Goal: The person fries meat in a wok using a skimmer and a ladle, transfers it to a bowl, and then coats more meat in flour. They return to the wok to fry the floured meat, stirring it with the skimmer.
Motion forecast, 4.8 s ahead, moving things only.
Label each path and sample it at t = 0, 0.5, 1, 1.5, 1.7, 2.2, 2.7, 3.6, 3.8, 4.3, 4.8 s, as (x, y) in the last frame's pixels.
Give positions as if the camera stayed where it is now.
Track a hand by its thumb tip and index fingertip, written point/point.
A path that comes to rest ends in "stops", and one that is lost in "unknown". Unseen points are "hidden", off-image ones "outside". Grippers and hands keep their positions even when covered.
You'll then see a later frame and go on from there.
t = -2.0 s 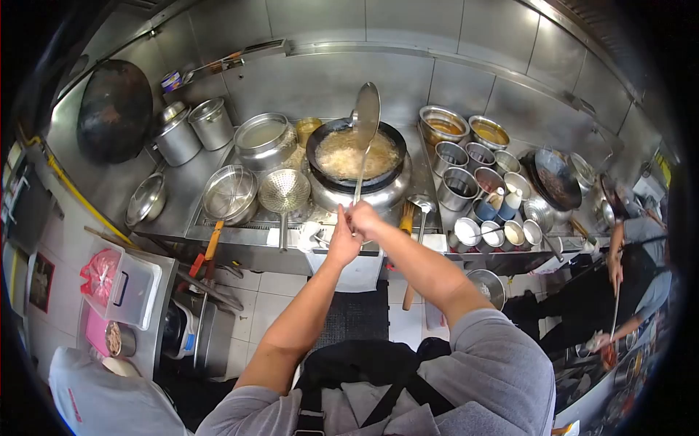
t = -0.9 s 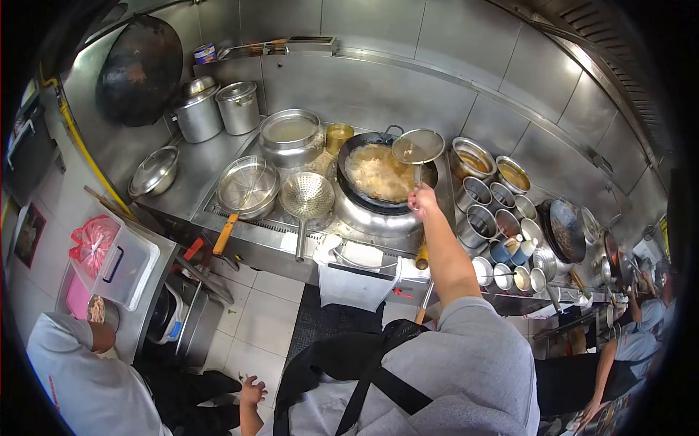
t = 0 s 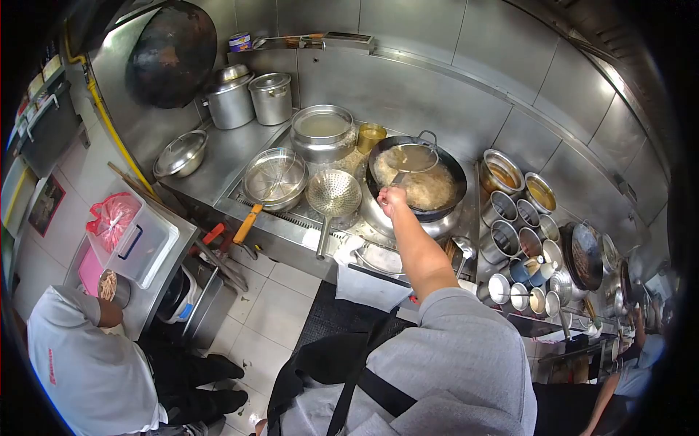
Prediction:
fine-mesh skimmer with metal handle: (412, 159) (405, 104) (379, 94) (445, 188) (433, 180) (459, 157) (439, 188) (434, 165) (448, 167) (429, 163) (463, 161)
left hand: (266, 411)/(263, 408) (246, 392)/(244, 390) (269, 392)/(267, 390) (253, 392)/(253, 394) (232, 379)/(232, 375) (260, 388)/(258, 384) (265, 392)/(261, 386) (262, 392)/(258, 385) (266, 397)/(261, 389) (259, 392)/(256, 387) (262, 389)/(259, 383)
right hand: (386, 187)/(390, 181) (391, 167)/(401, 150) (384, 145)/(387, 133) (449, 231)/(453, 218) (443, 230)/(447, 216) (466, 214)/(472, 195) (462, 230)/(460, 220) (435, 222)/(438, 210) (435, 219)/(440, 209) (424, 218)/(432, 204) (455, 216)/(465, 198)

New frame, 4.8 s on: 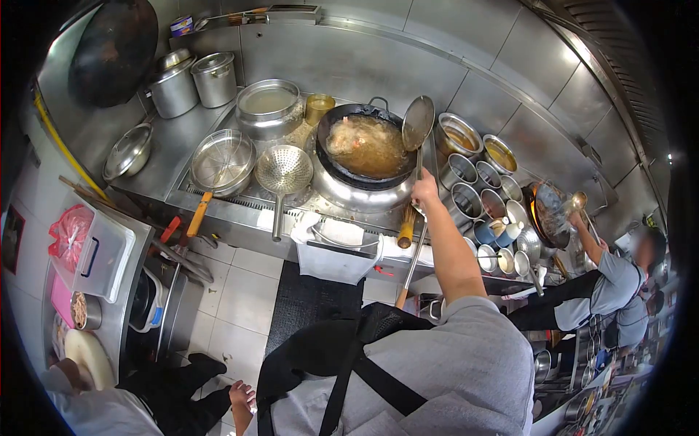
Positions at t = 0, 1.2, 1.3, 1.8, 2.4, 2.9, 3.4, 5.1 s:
fine-mesh skimmer with metal handle: (417, 125) (369, 136) (373, 137) (375, 123) (388, 125) (337, 68) (349, 80) (252, 135)
wire spider strainer with wooden handle: (221, 166) (221, 166) (221, 166) (221, 166) (221, 166) (221, 166) (221, 163) (356, 155)
left hand: (245, 383)/(241, 378) (256, 386)/(252, 381) (257, 386)/(253, 381) (248, 377)/(243, 370) (234, 393)/(234, 389) (192, 277)/(190, 274) (201, 214)/(201, 219) (227, 367)/(226, 359)
right hand: (413, 183)/(422, 163) (399, 185)/(396, 177) (403, 190)/(401, 180) (404, 181)/(404, 164) (396, 165)/(397, 154) (335, 113)/(338, 100) (382, 138)/(378, 120) (290, 178)/(290, 167)

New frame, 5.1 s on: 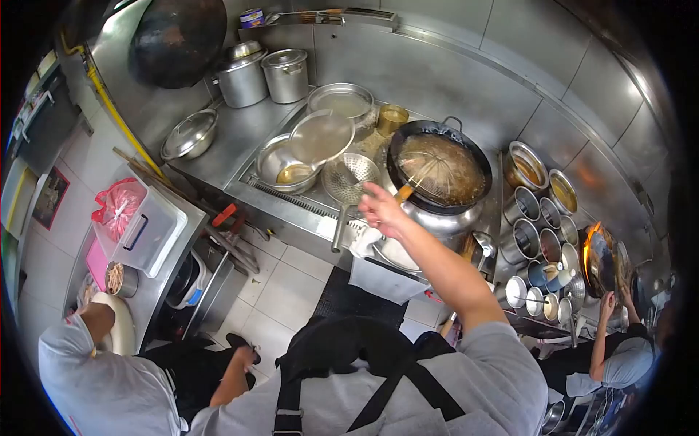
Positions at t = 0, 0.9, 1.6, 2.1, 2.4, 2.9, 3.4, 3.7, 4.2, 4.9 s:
fine-mesh skimmer with metal handle: (323, 140) (303, 172) (303, 172) (303, 172) hidden hidden hidden hidden hidden hidden
plain white towel: (384, 282) (384, 282) (383, 308) (390, 300) (386, 296) (390, 284) (390, 284) (390, 284) hidden hidden
left hand: (256, 362)/(256, 354) (332, 268)/(331, 259) (391, 346)/(389, 351) (386, 326)/(387, 328) (378, 324)/(379, 326) (339, 317)/(339, 318) (428, 402)/(432, 403) (423, 375)/(425, 375) (444, 399)/(443, 399) (438, 373)/(438, 374)
right hand: (362, 196)/(363, 182) (427, 366)/(432, 355) (378, 360)/(393, 348) (376, 315)/(378, 314) (390, 335)/(393, 336) (320, 411)/(323, 405) outside outside outside outside

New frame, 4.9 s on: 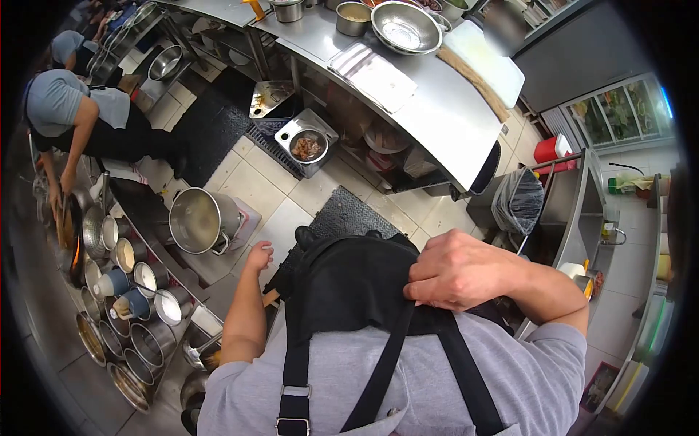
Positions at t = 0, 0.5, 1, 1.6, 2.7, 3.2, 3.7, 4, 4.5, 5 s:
piece of browned meat: hidden hidden hidden hidden hidden (306, 142) (307, 141) (305, 140) (305, 144) (323, 89)
left hand: (272, 248)/(271, 241) (328, 256)/(324, 248) (312, 191)/(310, 190) (305, 140)/(302, 143) (313, 140)/(307, 141) (311, 144)/(307, 145) (309, 139)/(305, 143) (305, 140)/(304, 146) (302, 147)/(302, 147) (314, 92)/(316, 90)
right hand: (422, 300)/(433, 289) (531, 334)/(515, 317) (400, 125)/(392, 103) (391, 119)/(383, 102) (392, 120)/(383, 104) (392, 120)/(382, 104) (393, 120)/(383, 103) (392, 118)/(382, 101) (391, 117)/(382, 100) (390, 115)/(382, 93)

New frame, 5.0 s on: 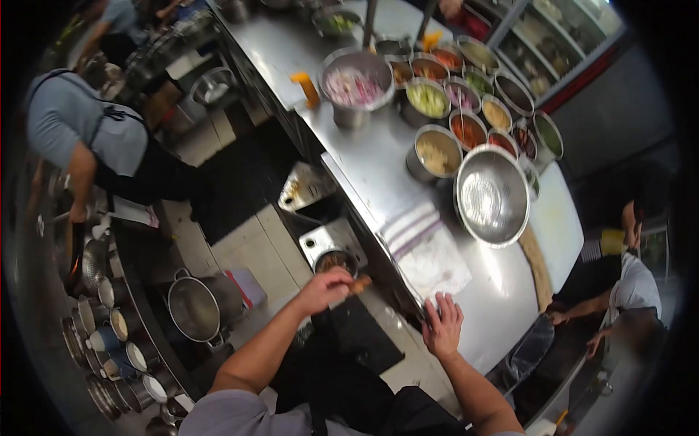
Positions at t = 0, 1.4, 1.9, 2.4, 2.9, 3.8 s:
left hand: (346, 288)/(351, 283) outside (273, 424)/(273, 422) (264, 425)/(263, 422) (272, 423)/(270, 421) outside
right hand: (426, 321)/(428, 298) (434, 339)/(434, 320) (402, 365)/(395, 351) (413, 366)/(409, 353) (407, 339)/(399, 327) (418, 338)/(402, 327)

